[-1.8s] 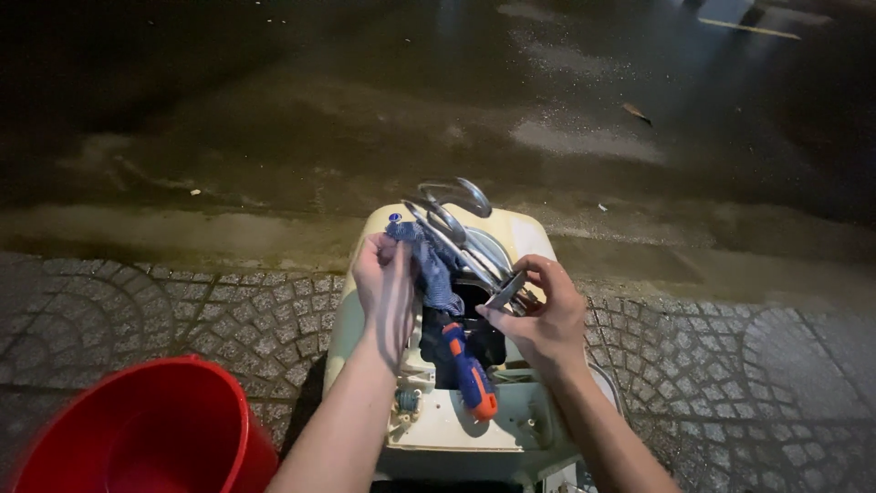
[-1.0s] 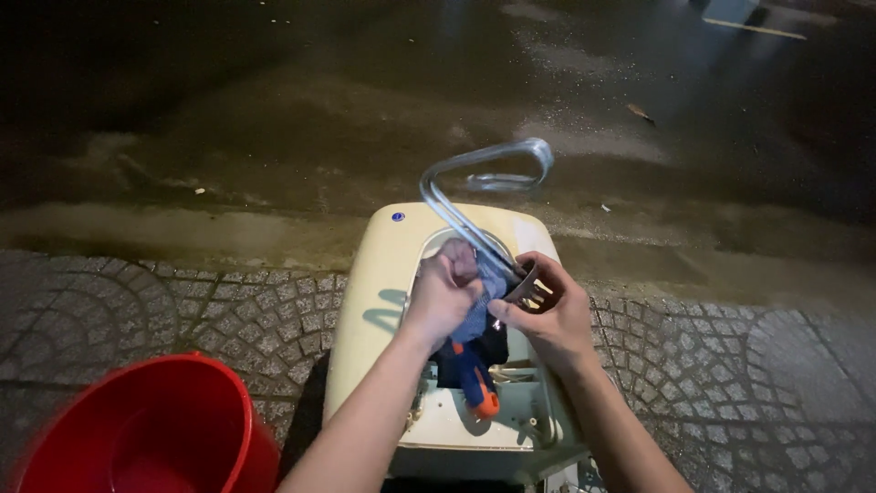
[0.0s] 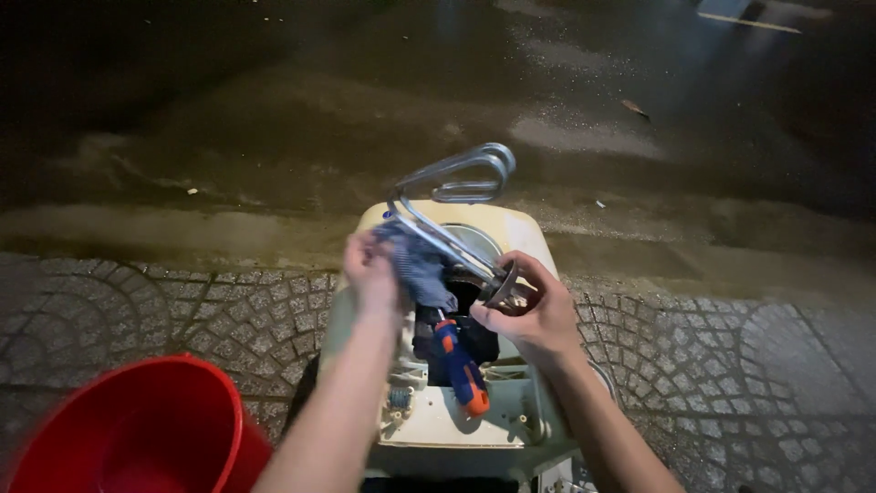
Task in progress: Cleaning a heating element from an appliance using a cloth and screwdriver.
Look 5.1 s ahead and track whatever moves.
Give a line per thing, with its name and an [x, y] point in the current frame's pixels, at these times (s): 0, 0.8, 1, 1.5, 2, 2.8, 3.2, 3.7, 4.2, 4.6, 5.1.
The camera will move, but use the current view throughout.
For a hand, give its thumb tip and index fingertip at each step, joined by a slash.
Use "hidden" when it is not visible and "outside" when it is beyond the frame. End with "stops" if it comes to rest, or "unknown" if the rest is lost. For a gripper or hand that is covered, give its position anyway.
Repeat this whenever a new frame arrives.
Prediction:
looped metal heating element: [445, 230] [465, 230] [473, 224] [472, 225] [471, 225] [492, 217] [451, 231] [445, 231] [442, 225] [442, 229] [450, 229]
blue checked cloth: [416, 264] [395, 252] [419, 256] [418, 258] [426, 261] [419, 257] [429, 264] [444, 270] [459, 283] [439, 276] [450, 284]
left hand: [393, 251]/[392, 242] [381, 227]/[394, 220] [395, 235]/[404, 232] [409, 232]/[394, 229] [411, 238]/[400, 238] [401, 259]/[386, 228] [394, 231]/[394, 222] [445, 251]/[420, 232] [445, 273]/[433, 251] [416, 258]/[405, 243] [439, 266]/[432, 250]
right hand: [474, 315]/[502, 263] [509, 289]/[528, 258] [520, 291]/[532, 256] [518, 293]/[523, 256] [517, 296]/[515, 255] [489, 290]/[533, 254] [474, 302]/[510, 260] [470, 307]/[505, 262] [476, 304]/[507, 259] [465, 310]/[499, 265] [461, 312]/[493, 280]

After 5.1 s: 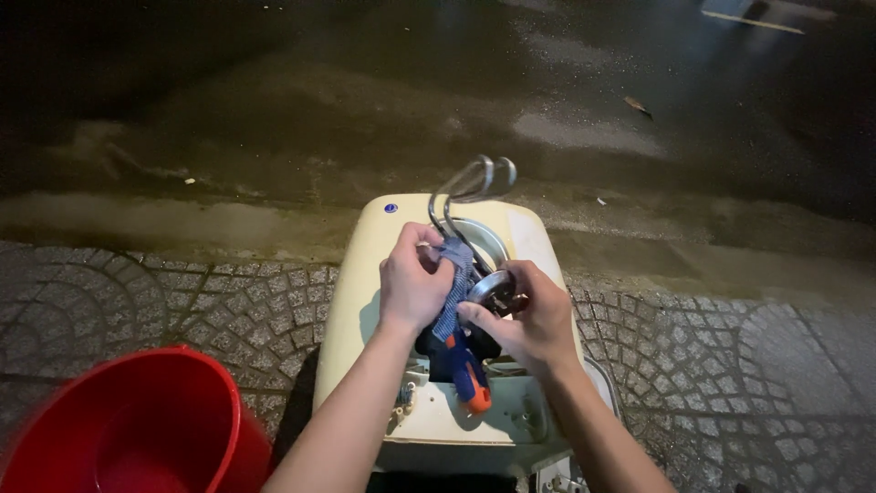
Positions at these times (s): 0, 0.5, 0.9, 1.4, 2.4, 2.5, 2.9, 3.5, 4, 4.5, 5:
looped metal heating element: [456, 223] [470, 218] [448, 225] [434, 244] [448, 236] [449, 231] [446, 228] [448, 226] [446, 228] stops
blue checked cloth: [454, 279] [457, 271] [447, 266] [416, 261] [415, 257] [412, 252] [457, 274] [433, 267] [449, 279] stops
left hand: [443, 261]/[436, 245] [439, 260]/[435, 242] [423, 225]/[417, 227] [398, 236]/[384, 244] [395, 226]/[392, 239] [386, 219]/[392, 233] [437, 274]/[445, 251] [432, 243]/[418, 225] [433, 270]/[438, 231] [437, 264]/[443, 221] [432, 261]/[423, 249]
right hand: [465, 308]/[498, 276] [477, 301]/[508, 269] [476, 311]/[483, 291] [466, 310]/[481, 281] [479, 312]/[506, 275] [483, 310]/[509, 273] [488, 307]/[511, 263] [499, 306]/[514, 258] [501, 303]/[515, 260] [498, 297]/[518, 256] [491, 299]/[515, 260]

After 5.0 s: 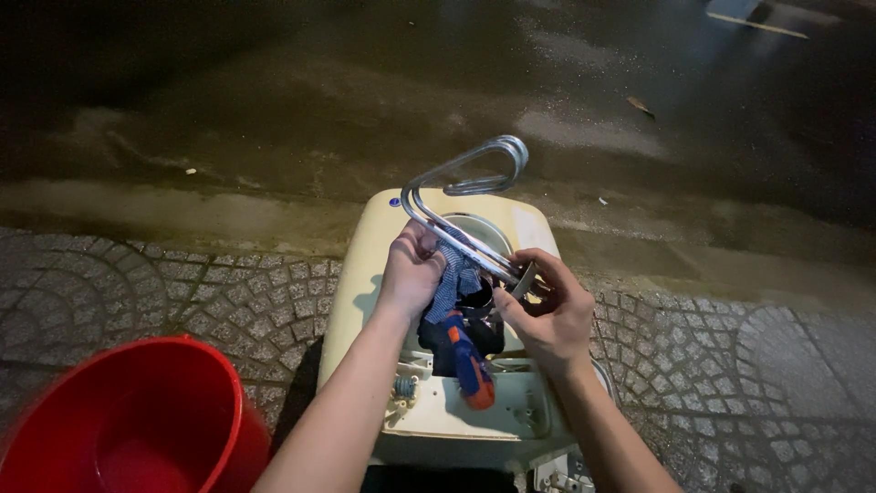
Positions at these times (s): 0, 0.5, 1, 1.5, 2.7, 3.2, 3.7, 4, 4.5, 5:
looped metal heating element: [449, 225] [449, 227] [450, 229] [450, 230] [458, 228] [458, 225] [469, 221] [464, 224] [460, 228] [462, 231]
blue checked cloth: [452, 278] [455, 277] [457, 279] [456, 280] [462, 277] [461, 275] [448, 261] [454, 262] [440, 257] [443, 262]
left hand: [437, 255]/[428, 243] [442, 256]/[436, 247] [440, 257]/[444, 248] [442, 256]/[445, 247] [452, 264]/[447, 247] [455, 260]/[456, 240] [449, 233]/[435, 227] [453, 243]/[438, 231] [426, 234]/[413, 233] [427, 237]/[421, 234]
right hand: [496, 294]/[521, 256] [494, 294]/[519, 260] [491, 297]/[517, 264] [490, 298]/[517, 266] [506, 293]/[525, 260] [504, 291]/[526, 257] [514, 285]/[533, 258] [509, 288]/[529, 260] [497, 295]/[520, 263] [494, 295]/[520, 267]

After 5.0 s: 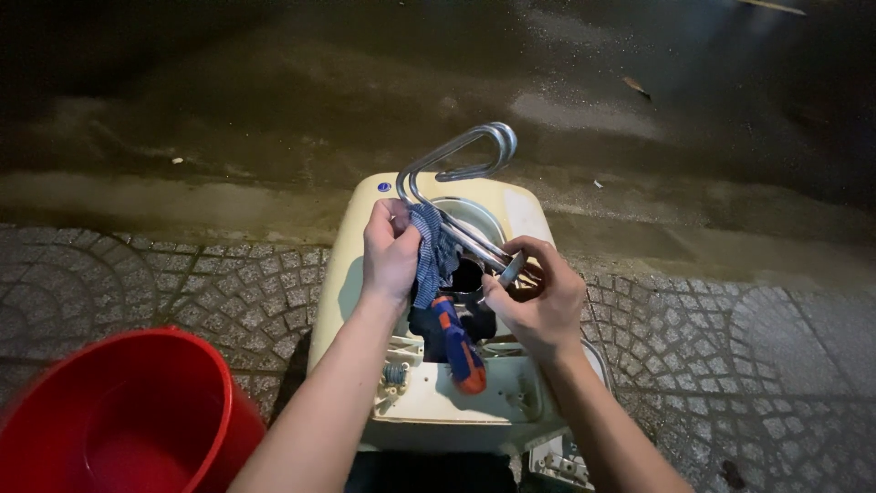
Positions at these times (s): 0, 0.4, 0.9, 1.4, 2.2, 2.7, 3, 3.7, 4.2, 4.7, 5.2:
blue checked cloth: [433, 248] [436, 251] [438, 256] [439, 256] [443, 262] stops
left hand: [416, 223]/[409, 219] [418, 229]/[413, 221] [419, 233]/[415, 222] [423, 237]/[418, 222] [430, 239]/[429, 224] [440, 246]/[439, 228] [439, 245]/[437, 229] [432, 240]/[429, 225] stops
right hand: [485, 281]/[510, 251] [480, 281]/[510, 252] [482, 279]/[511, 253] [481, 279]/[510, 254] [482, 278]/[510, 260] [483, 275]/[508, 258] [483, 276]/[508, 257] [470, 282]/[490, 267] [464, 287]/[492, 263] [461, 290]/[487, 267] [461, 292]/[486, 268]

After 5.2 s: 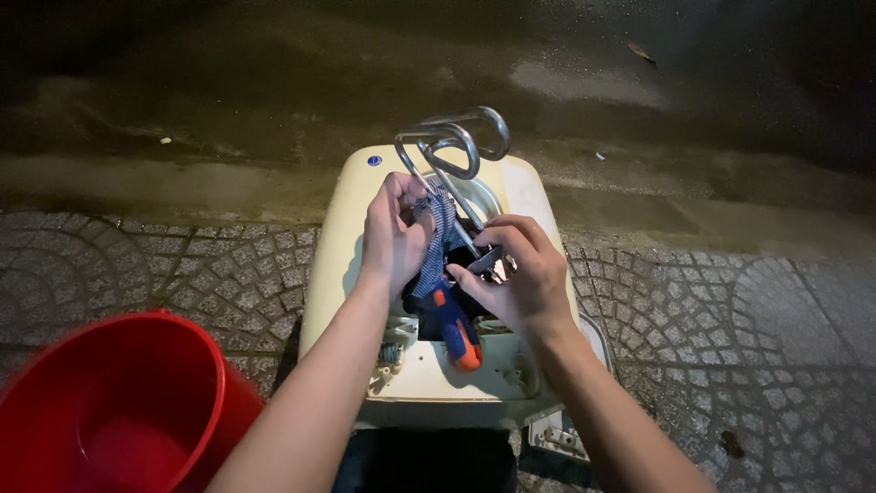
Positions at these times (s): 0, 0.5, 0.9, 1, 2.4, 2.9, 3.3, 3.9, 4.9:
looped metal heating element: [454, 186] [452, 189] [451, 186] [451, 186] [440, 187] [450, 175] [438, 174] [428, 184] [429, 186]
blue checked cloth: [437, 240] [435, 239] [434, 237] [437, 231] [417, 213] [462, 240] [454, 233] [455, 237] [456, 245]
left hand: [428, 215]/[422, 198] [420, 213]/[418, 197] [420, 213]/[416, 196] [421, 212]/[413, 198] [424, 178]/[411, 166] [481, 226]/[469, 203] [463, 206]/[457, 196] [444, 221]/[440, 208] [451, 226]/[446, 211]
right hand: [454, 268]/[479, 243] [459, 266]/[479, 246] [456, 262]/[484, 233] [464, 257]/[494, 226] [473, 256]/[496, 222] [477, 253]/[509, 220] [477, 254]/[501, 222] [480, 260]/[491, 231] [474, 268]/[489, 237]

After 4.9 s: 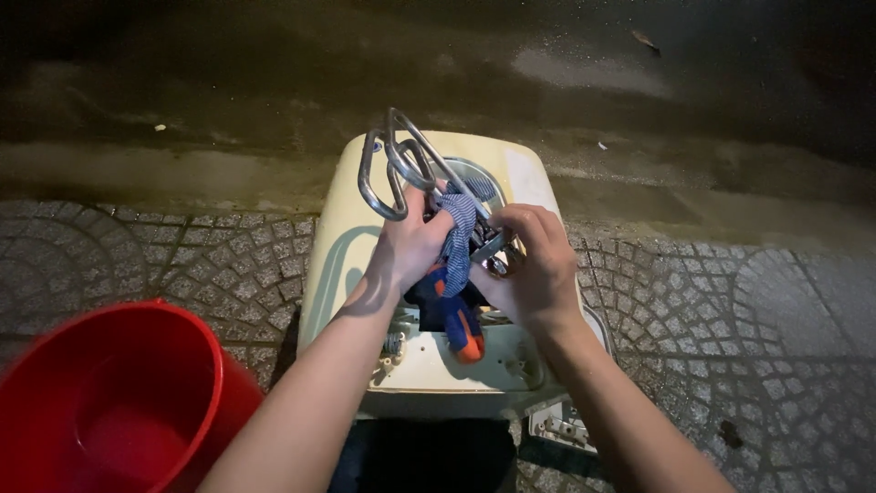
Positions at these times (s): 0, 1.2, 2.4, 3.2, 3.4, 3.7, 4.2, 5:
looped metal heating element: [431, 173] [431, 179] [446, 162] [420, 189] [453, 181] [497, 147] [482, 155] [464, 171]
blue checked cloth: [458, 233] [460, 233] [464, 220] [408, 202] [397, 193] [423, 196] [468, 237] [420, 210]
left hand: [454, 213]/[448, 199] [457, 216]/[453, 194] [477, 207]/[459, 189] [381, 161]/[385, 164] [369, 155]/[379, 168] [408, 174]/[421, 153] [490, 230]/[474, 191] [426, 192]/[413, 157]
right hand: [477, 257]/[493, 225] [483, 260]/[490, 232] [489, 244]/[499, 227] [475, 251]/[486, 229] [489, 240]/[512, 212] [485, 242]/[526, 213] [477, 257]/[514, 217] [465, 259]/[499, 217]

